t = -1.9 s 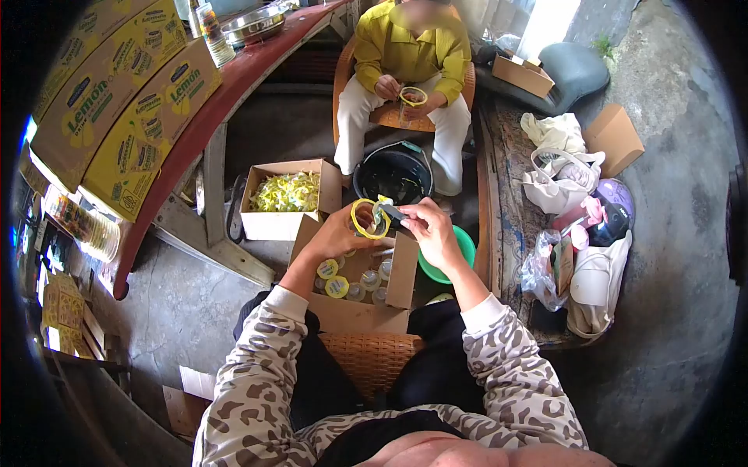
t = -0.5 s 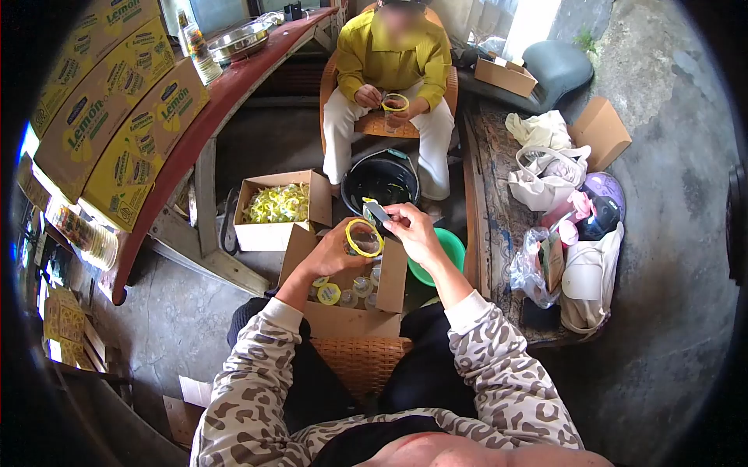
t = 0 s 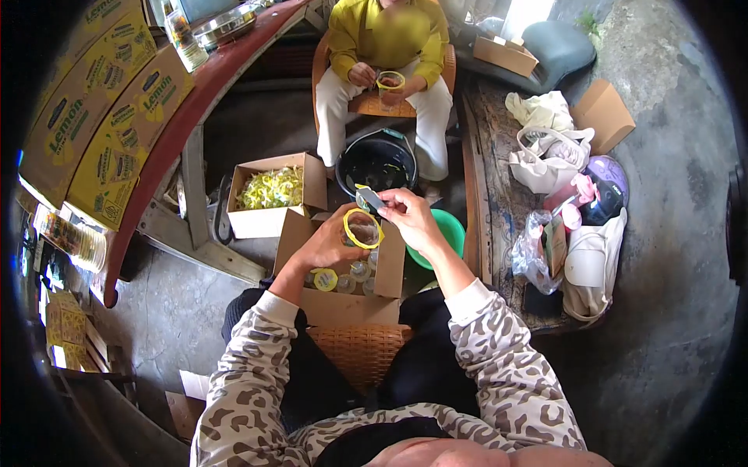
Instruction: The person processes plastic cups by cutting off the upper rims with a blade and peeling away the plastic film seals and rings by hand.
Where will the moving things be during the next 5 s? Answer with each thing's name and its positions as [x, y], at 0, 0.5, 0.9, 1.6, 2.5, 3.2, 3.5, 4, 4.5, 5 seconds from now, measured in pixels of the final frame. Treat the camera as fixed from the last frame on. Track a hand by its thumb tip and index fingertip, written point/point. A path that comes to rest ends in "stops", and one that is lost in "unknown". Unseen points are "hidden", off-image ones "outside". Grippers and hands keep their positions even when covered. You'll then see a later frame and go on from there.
clear plastic cup with yellow rim: [360, 230] [341, 220] [275, 170] [265, 140] [347, 200] [333, 200] [337, 207] [326, 199] [321, 206] [329, 213]
small metal blade: [372, 198] [383, 194] [383, 196] [383, 194] [377, 187] [381, 188] [369, 202] [354, 217] [347, 222] [349, 223]
yellow plastic film seal: [361, 195] [340, 200] [283, 169] hidden hidden hidden hidden hidden hidden hidden
left hand: [366, 255]/[369, 222] [346, 239]/[341, 211] [285, 179]/[271, 160] [278, 150]/[271, 139] [360, 218]/[347, 186] [349, 217]/[326, 184] [352, 216]/[336, 194] [335, 210]/[321, 175] [326, 211]/[323, 184] [337, 220]/[326, 198]
right hand: [379, 211]/[376, 197] [393, 207]/[390, 186] [394, 206]/[390, 191] [393, 205]/[388, 191] [388, 196]/[388, 189] [389, 201]/[389, 195] [380, 214]/[378, 205] [373, 223]/[363, 215] [366, 230]/[359, 223] [365, 232]/[359, 225]

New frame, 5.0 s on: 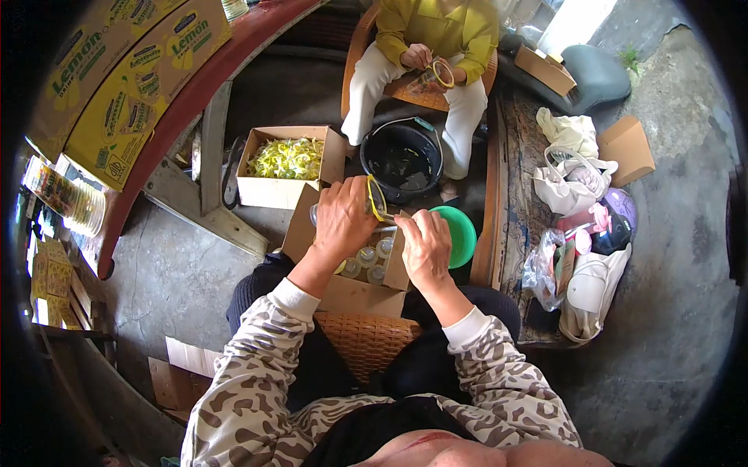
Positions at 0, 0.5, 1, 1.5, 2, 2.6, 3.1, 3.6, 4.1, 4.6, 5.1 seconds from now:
clear plastic cup with yellow rim: [367, 201] [373, 204] [375, 202] [374, 202] [378, 209] [384, 211] [384, 205] [400, 218] [407, 210] [402, 213] [393, 210]
small metal blade: [388, 216] [388, 214] [390, 214] [392, 211] [397, 212] [397, 217] [418, 198] [414, 201] [421, 196] [420, 198] [404, 202]
left hand: [373, 210]/[366, 185] [379, 222]/[369, 197] [383, 220]/[370, 196] [382, 222]/[371, 196] [386, 227]/[381, 203] [385, 227]/[386, 199] [393, 218]/[388, 187] [398, 235]/[402, 195] [411, 234]/[416, 209] [399, 214]/[396, 208] [392, 213]/[391, 208]
right hand: [403, 227]/[399, 220] [403, 229]/[398, 218] [401, 226]/[400, 219] [404, 227]/[401, 220] [413, 224]/[410, 220] [409, 225]/[411, 224] [424, 213]/[428, 207] [419, 215]/[419, 211] [423, 211]/[422, 205] [430, 212]/[433, 208] [411, 218]/[413, 213]

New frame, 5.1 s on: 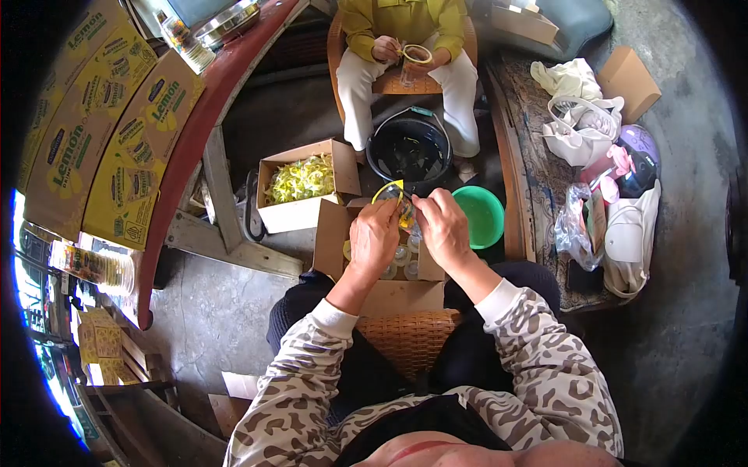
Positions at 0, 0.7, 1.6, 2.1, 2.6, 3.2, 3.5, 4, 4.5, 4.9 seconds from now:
clear plastic cup with yellow rim: [399, 205] [404, 219] [394, 213] [405, 220] [397, 210] [391, 209] [398, 214] [403, 218] [395, 210] [395, 215]

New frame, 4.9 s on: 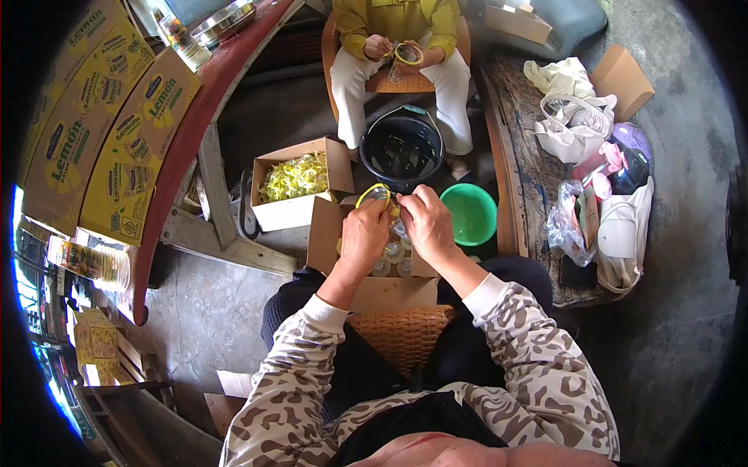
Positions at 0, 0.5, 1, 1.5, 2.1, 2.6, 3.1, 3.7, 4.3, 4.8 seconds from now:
small metal blade: [394, 197] [394, 198] [394, 192] [392, 198] [399, 190] [399, 195] [398, 196] [396, 200] [401, 184] [422, 170]
left hand: [387, 208]/[385, 206] [386, 209]/[383, 208] [389, 207]/[383, 207] [385, 207]/[380, 208] [382, 211]/[384, 208] [388, 213]/[389, 211] [390, 212]/[387, 213] [388, 210]/[385, 211] [396, 212]/[395, 209] [381, 194]/[379, 193]
right hand: [402, 207]/[403, 203] [403, 210]/[402, 205] [406, 207]/[405, 201] [403, 210]/[403, 202] [412, 203]/[412, 199] [409, 209]/[408, 202] [408, 207]/[407, 203] [406, 212]/[404, 201] [413, 195]/[414, 194] [432, 182]/[436, 180]

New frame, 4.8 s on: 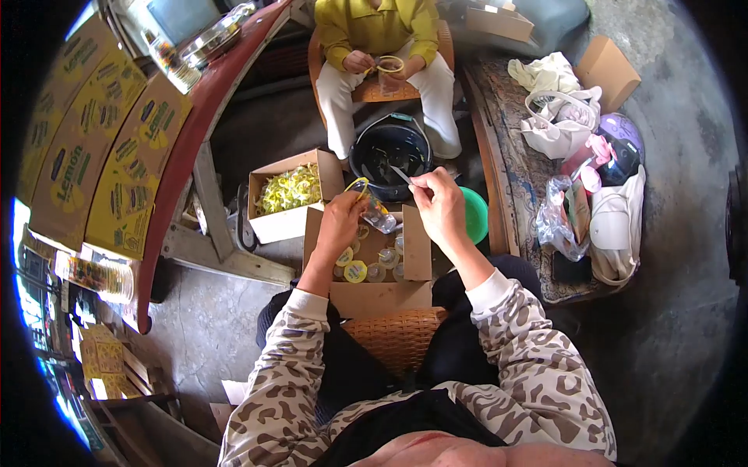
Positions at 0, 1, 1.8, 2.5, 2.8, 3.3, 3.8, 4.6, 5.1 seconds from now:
clear plastic cup with yellow rim: [373, 210] [398, 132] [376, 199] [363, 196] [367, 196] [368, 218] [381, 214] [356, 188] [348, 184]
small metal blade: [402, 176] [445, 147] [396, 181] [382, 210] [389, 197] [397, 180] [396, 187] [388, 191] [377, 199]
left hand: [365, 202]/[364, 201] [382, 136]/[394, 137] [369, 203]/[368, 196] [372, 218]/[375, 204] [373, 220]/[378, 205] [373, 212]/[369, 198] [355, 191]/[366, 200] [346, 193]/[361, 192] [333, 194]/[347, 201]
right hand: [412, 188]/[415, 185] [452, 159]/[457, 158] [409, 190]/[411, 185] [387, 212]/[387, 207] [389, 211]/[395, 210] [401, 200]/[403, 194] [403, 201]/[402, 190] [402, 199]/[397, 193] [389, 206]/[386, 205]

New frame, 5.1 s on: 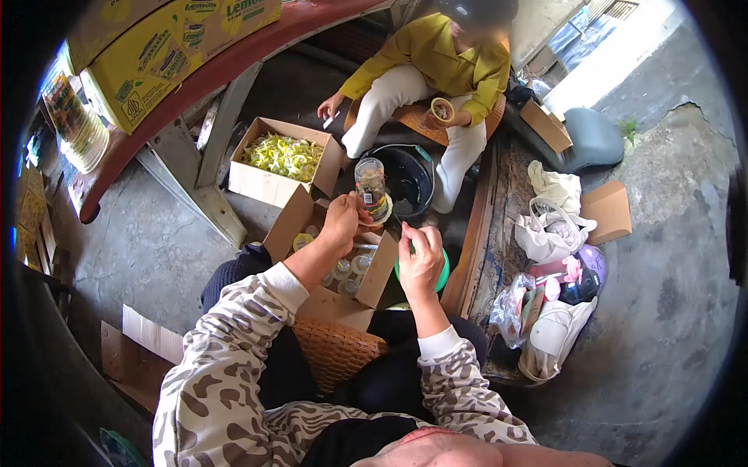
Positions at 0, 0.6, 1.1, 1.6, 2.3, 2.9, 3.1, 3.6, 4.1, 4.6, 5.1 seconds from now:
clear plastic cup with yellow rim: [372, 190] [381, 191] [393, 179] [393, 184] [395, 191] [398, 192] [390, 184] [394, 188] [398, 200] [385, 192] [388, 200]
small metal blade: [400, 221] [397, 221] [400, 221] [397, 223] [403, 222] [402, 224] [406, 221] [402, 222] [406, 218] [415, 219] [440, 217]
left hand: [352, 191]/[361, 205] [354, 190]/[363, 203] [364, 190]/[370, 198] [367, 198]/[371, 206] [369, 203]/[375, 212] [369, 199]/[376, 209] [363, 192]/[370, 202] [365, 196]/[371, 205] [371, 205]/[377, 215] [366, 193]/[373, 205] [366, 188]/[374, 197]
right hand: [405, 233]/[405, 230] [401, 233]/[402, 231] [405, 235]/[405, 229] [400, 238]/[401, 228] [403, 237]/[405, 225] [403, 240]/[405, 229] [409, 237]/[411, 230] [405, 240]/[406, 228] [405, 233]/[408, 224] [419, 235]/[420, 226] [441, 228]/[449, 218]

